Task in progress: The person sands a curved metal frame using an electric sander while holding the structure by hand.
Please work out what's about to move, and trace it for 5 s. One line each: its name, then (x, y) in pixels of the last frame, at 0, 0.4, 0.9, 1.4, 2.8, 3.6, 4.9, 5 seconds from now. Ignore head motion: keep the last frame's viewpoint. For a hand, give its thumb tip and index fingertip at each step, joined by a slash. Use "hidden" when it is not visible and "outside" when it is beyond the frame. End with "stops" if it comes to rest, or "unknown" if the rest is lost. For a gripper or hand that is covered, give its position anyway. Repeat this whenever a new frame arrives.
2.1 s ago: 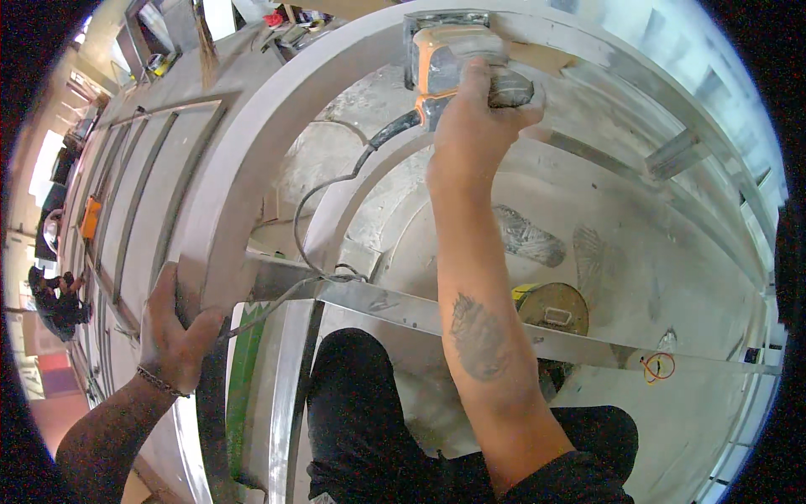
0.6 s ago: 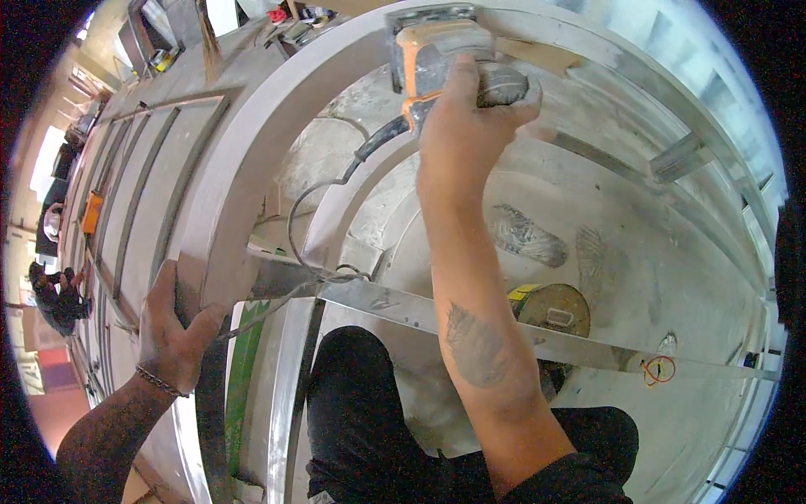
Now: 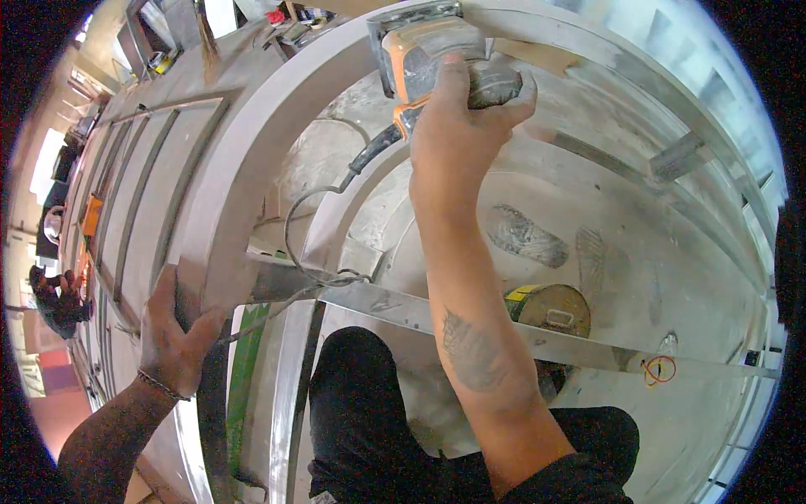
orange and grey corded electric sander: (440, 60) (441, 61) (427, 64) (491, 57) (451, 62) (494, 54) (450, 60) (437, 59)
right hand: (457, 60)/(514, 78) (459, 59)/(513, 81) (441, 66)/(503, 84) (502, 51)/(553, 76) (463, 64)/(523, 87) (506, 51)/(563, 85) (462, 56)/(521, 81) (455, 54)/(520, 78)

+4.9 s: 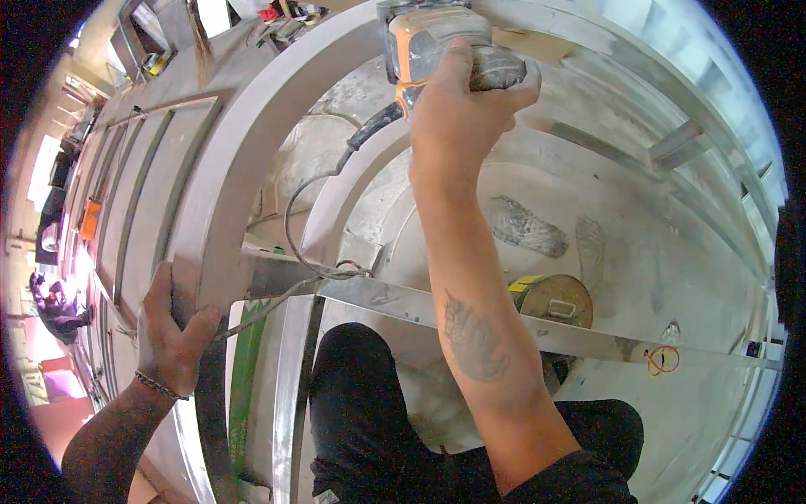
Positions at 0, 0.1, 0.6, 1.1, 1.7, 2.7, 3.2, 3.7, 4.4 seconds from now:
orange and grey corded electric sander: (446, 49) (432, 48) (425, 49) (493, 46) (435, 48) (413, 58) (406, 58) (384, 70) (456, 44)
right hand: (457, 44)/(517, 69) (450, 43)/(517, 67) (439, 42)/(509, 64) (502, 37)/(556, 72) (448, 46)/(513, 67) (432, 57)/(498, 71) (419, 65)/(488, 77) (402, 74)/(470, 79) (467, 38)/(525, 60)

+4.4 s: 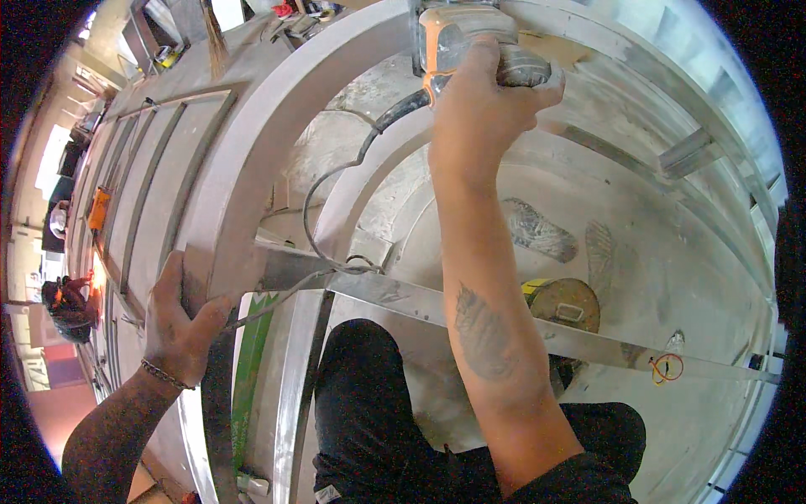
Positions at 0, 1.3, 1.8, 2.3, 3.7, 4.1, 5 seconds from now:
orange and grey corded electric sander: (474, 45) (412, 66) (446, 60) (428, 58) (456, 45) (412, 63) (503, 39)
right hand: (484, 39)/(541, 63) (425, 77)/(483, 87) (454, 65)/(515, 78) (437, 70)/(502, 78) (458, 48)/(531, 68) (413, 74)/(496, 75) (507, 46)/(573, 81)

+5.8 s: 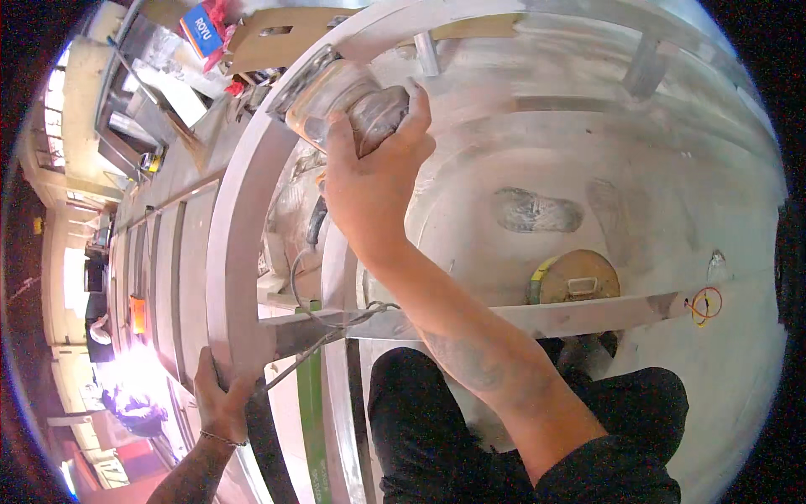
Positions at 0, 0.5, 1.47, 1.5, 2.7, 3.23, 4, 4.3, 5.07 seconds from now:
orange and grey corded electric sander: (343, 103) (431, 49) (289, 204) (286, 211) (384, 79) (383, 79) (311, 171) (303, 197) (426, 56)
right hand: (339, 117)/(424, 84) (423, 56)/(502, 64) (296, 221)/(349, 154) (293, 232)/(343, 163) (385, 92)/(458, 83) (385, 86)/(467, 78) (318, 194)/(375, 138) (308, 217)/(363, 157) (416, 68)/(493, 64)

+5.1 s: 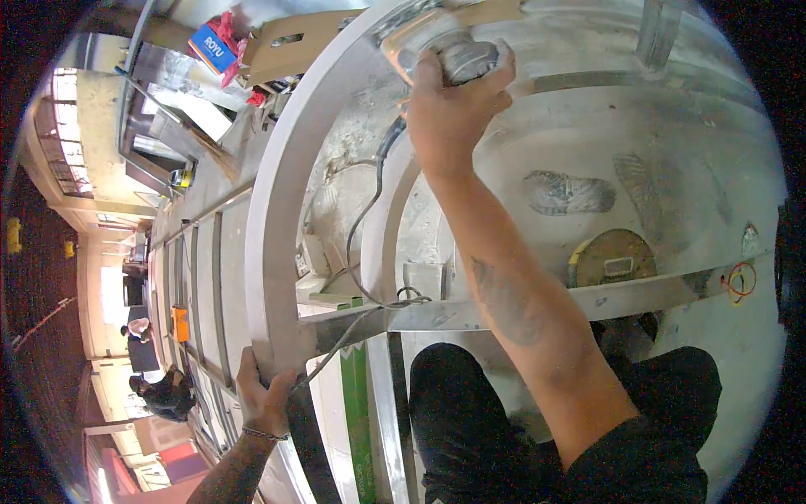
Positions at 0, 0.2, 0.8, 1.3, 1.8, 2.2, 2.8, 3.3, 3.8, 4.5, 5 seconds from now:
orange and grey corded electric sander: (436, 48) (441, 44) (411, 65) (329, 166) (321, 234) (352, 148) (363, 131) (336, 215) (317, 190) (344, 114) (311, 194)
left hand: (290, 370)/(275, 351) (290, 366)/(274, 350) (290, 366)/(273, 349) (291, 364)/(277, 347) (292, 364)/(280, 348) (291, 367)/(279, 353) (292, 369)/(277, 354) (288, 361)/(273, 349) (284, 349)/(271, 336) (281, 323)/(272, 323) (282, 327)/(277, 325)
right hand: (428, 61)/(503, 48) (436, 53)/(513, 49) (408, 72)/(490, 58) (338, 186)/(394, 122) (333, 249)/(370, 180) (353, 161)/(415, 114) (367, 142)/(424, 112) (342, 227)/(379, 177) (311, 194)/(365, 129) (342, 120)/(376, 51) (327, 199)/(313, 139)

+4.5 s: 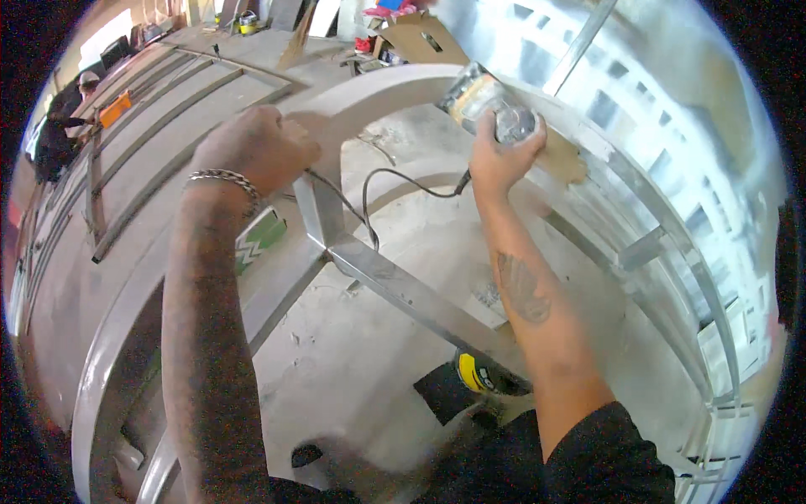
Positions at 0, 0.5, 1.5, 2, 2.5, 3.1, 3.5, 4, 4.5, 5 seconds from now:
orange and grey corded electric sander: (489, 107) (446, 108) (479, 116) (451, 116) (435, 122) (470, 115) (489, 116) (474, 115) (456, 117) (439, 123)
left hand: (307, 138)/(278, 138) (310, 139)/(286, 141) (320, 135)/(294, 135) (316, 137)/(299, 134) (322, 129)/(300, 127) (316, 129)/(282, 135) (318, 130)/(281, 126) (323, 138)/(292, 124) (319, 126)/(297, 125) (317, 122)/(293, 123)
right hand: (487, 108)/(538, 108) (444, 121)/(496, 94) (474, 122)/(524, 114) (448, 128)/(499, 108) (427, 139)/(479, 113) (460, 122)/(512, 106) (478, 121)/(530, 112) (466, 124)/(519, 112) (449, 129)/(503, 109) (431, 139)/(486, 114)

